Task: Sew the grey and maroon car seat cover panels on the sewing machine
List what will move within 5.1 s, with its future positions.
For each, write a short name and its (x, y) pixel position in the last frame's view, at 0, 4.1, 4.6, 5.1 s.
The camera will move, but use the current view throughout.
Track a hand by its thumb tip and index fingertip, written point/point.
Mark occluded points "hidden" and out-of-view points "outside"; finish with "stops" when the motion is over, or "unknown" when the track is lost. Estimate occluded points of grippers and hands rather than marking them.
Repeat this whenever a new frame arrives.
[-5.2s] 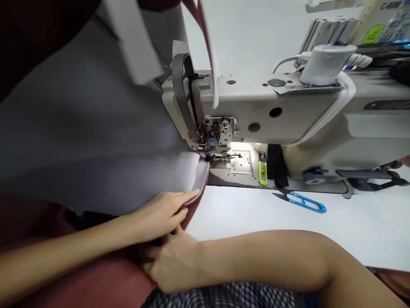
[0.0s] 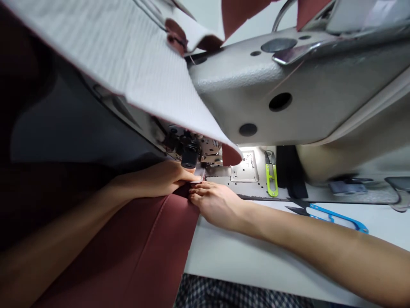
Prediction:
grey and maroon car seat cover: (90, 150) outside (11, 181) (68, 170)
right hand: (198, 204)/(194, 204) (70, 197)/(21, 187) (170, 226)/(164, 213) (181, 214)/(169, 206)

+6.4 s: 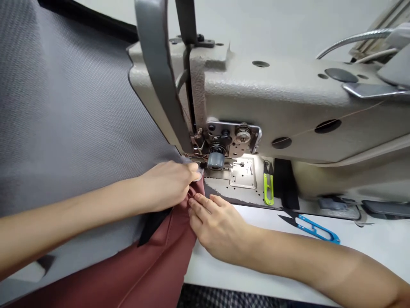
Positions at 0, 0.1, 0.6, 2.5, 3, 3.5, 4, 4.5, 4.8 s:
grey and maroon car seat cover: (90, 150) (89, 151) (93, 157) (29, 172) outside (12, 183) (59, 190) (85, 182) (79, 183)
left hand: (185, 187)/(193, 188) (186, 189)/(194, 189) (189, 180)/(196, 181) (7, 165)/outside unknown
right hand: (194, 225)/(189, 209) (195, 223)/(189, 208) (196, 216)/(188, 198) (176, 220)/(175, 194) (129, 280)/(139, 242) (143, 275)/(148, 254) (167, 257)/(164, 243) (184, 273)/(175, 244) (182, 269)/(175, 244)

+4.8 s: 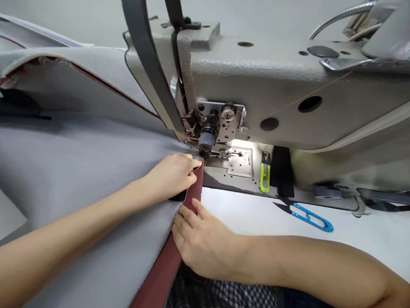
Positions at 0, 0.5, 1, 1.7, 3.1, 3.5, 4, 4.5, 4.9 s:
grey and maroon car seat cover: (90, 163) (84, 164) (72, 170) (92, 161) (111, 162) (114, 161) (97, 164) (91, 163) (98, 165)
left hand: (189, 171)/(198, 168) (190, 184)/(195, 169) (178, 198)/(196, 165) (191, 184)/(192, 182) (181, 197)/(194, 184) (181, 195)/(195, 183) (181, 198)/(193, 192) (190, 193)/(196, 182) (183, 186)/(189, 188)
right hand: (179, 243)/(173, 223) (169, 250)/(158, 240) (150, 259)/(154, 250) (152, 253)/(148, 243) (150, 263)/(150, 258) (150, 262)/(152, 254) (155, 261)/(152, 260) (165, 248)/(161, 247) (164, 244)/(164, 238)

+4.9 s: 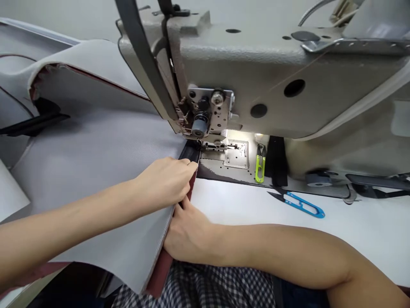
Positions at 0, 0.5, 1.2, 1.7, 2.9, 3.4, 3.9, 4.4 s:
grey and maroon car seat cover: (96, 154) (99, 151) (94, 147) (93, 137) (90, 136) (78, 138) (82, 138) (86, 140)
left hand: (180, 177)/(185, 178) (185, 173)/(195, 174) (176, 169)/(193, 167) (179, 163)/(195, 160) (187, 162)/(197, 156) (195, 179)/(195, 160) (191, 178)/(193, 168) (191, 176)/(194, 167)
right hand: (162, 231)/(162, 226) (166, 239)/(165, 237) (166, 244)/(163, 236) (169, 230)/(165, 224) unknown

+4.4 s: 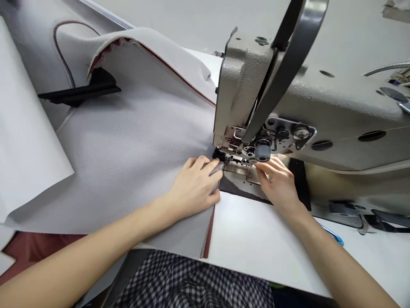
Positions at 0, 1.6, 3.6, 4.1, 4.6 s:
grey and maroon car seat cover: (119, 137) (113, 129) hidden hidden (126, 81)
left hand: (217, 187)/(218, 178) (204, 227)/(213, 206) unknown
right hand: (257, 166)/(250, 168) (143, 271)/(152, 232) unknown

